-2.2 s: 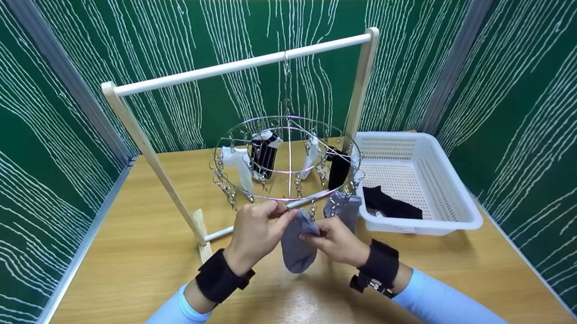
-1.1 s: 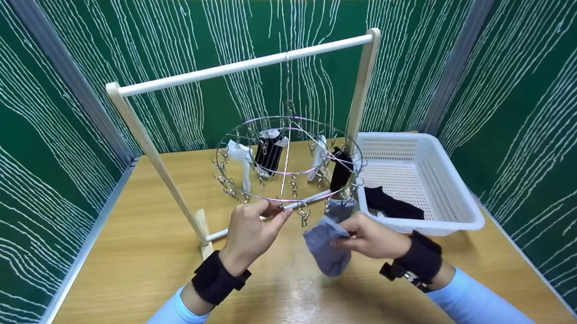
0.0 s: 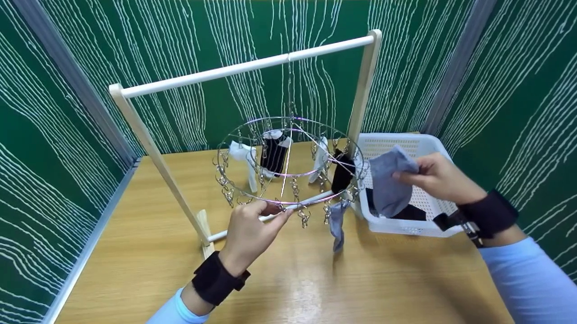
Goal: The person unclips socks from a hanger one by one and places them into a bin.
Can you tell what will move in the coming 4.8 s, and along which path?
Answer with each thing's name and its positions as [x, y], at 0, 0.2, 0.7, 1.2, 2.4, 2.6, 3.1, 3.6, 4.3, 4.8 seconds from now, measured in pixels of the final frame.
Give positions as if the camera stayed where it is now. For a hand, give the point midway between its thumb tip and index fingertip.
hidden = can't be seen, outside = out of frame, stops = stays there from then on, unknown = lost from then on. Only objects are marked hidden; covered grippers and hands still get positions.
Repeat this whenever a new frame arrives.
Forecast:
grey sock: [390, 181] [398, 172] [409, 166] [403, 173] [386, 203] stops
left hand: [299, 209] [298, 209] [298, 209] [297, 209] [297, 208] [296, 208] [292, 209] [288, 206] [272, 204] [265, 201]
right hand: [407, 178] [414, 169] [421, 161] [416, 170] [385, 198] [385, 188] [380, 158] [370, 168] [365, 179] [363, 181]

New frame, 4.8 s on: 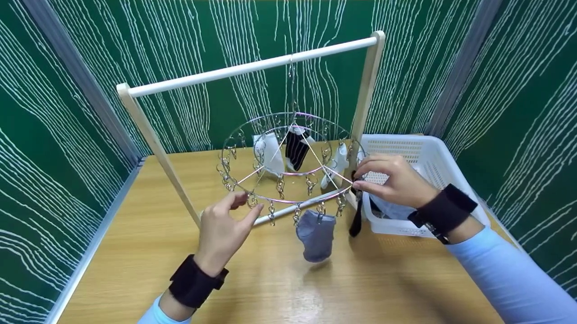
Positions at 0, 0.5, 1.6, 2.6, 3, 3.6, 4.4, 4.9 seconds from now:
left hand: [268, 200] [273, 201] [312, 212] stops
right hand: [366, 182] [364, 183] [352, 188] [351, 190] [354, 192] [341, 221] [321, 234] [321, 239]

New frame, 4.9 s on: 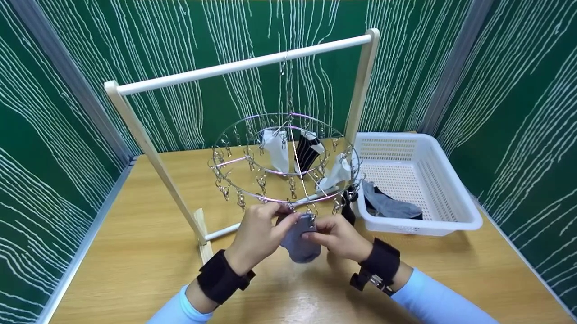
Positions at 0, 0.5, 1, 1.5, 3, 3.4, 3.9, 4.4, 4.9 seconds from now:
grey sock: [302, 238] [304, 242] [307, 244] [330, 249] [404, 181] [408, 181] [396, 198] [383, 200] [387, 202]
right hand: [316, 237] [317, 238] [324, 244] [348, 248] [411, 174] [418, 171] [400, 186] [393, 204] [381, 178]

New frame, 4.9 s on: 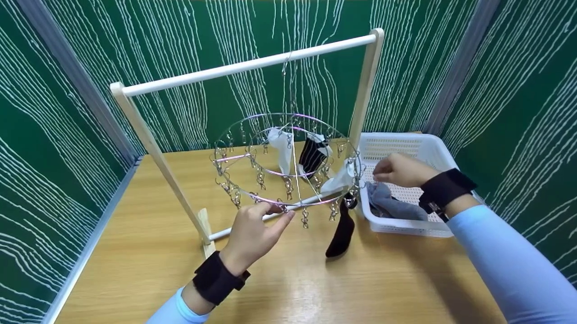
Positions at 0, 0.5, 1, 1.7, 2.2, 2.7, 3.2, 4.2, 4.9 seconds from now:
left hand: [302, 210] [299, 212] [287, 212] [283, 198] [268, 191] [253, 182] [246, 176] [301, 213] [304, 212]
right hand: [385, 179] [371, 162] [368, 166] [370, 167] [367, 171] [359, 182] [349, 191] [340, 193] [340, 195]

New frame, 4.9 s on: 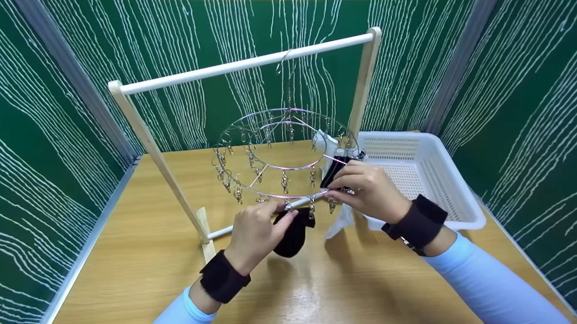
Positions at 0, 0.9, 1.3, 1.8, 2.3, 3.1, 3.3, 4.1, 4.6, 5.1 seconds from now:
black sock: [291, 235] [291, 235] [291, 235] [288, 234] [294, 238] [298, 245] [302, 250] [334, 238] [370, 196] [389, 164]
right hand: [339, 193] [337, 223] [325, 227] [309, 230] [306, 232] [309, 239] [315, 247] [347, 235] [383, 191] [401, 160]

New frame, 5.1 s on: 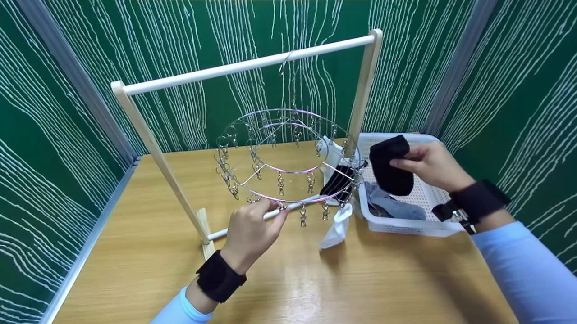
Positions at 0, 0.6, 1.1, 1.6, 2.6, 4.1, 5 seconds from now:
black sock: [390, 166] [396, 173] [385, 179] [381, 194] [387, 200] hidden hidden
left hand: [296, 209] [296, 209] [294, 209] [293, 208] [289, 206] [266, 202] [300, 212]
right hand: [402, 162] [409, 169] [406, 179] [398, 197] [373, 160] [351, 184] [341, 191]

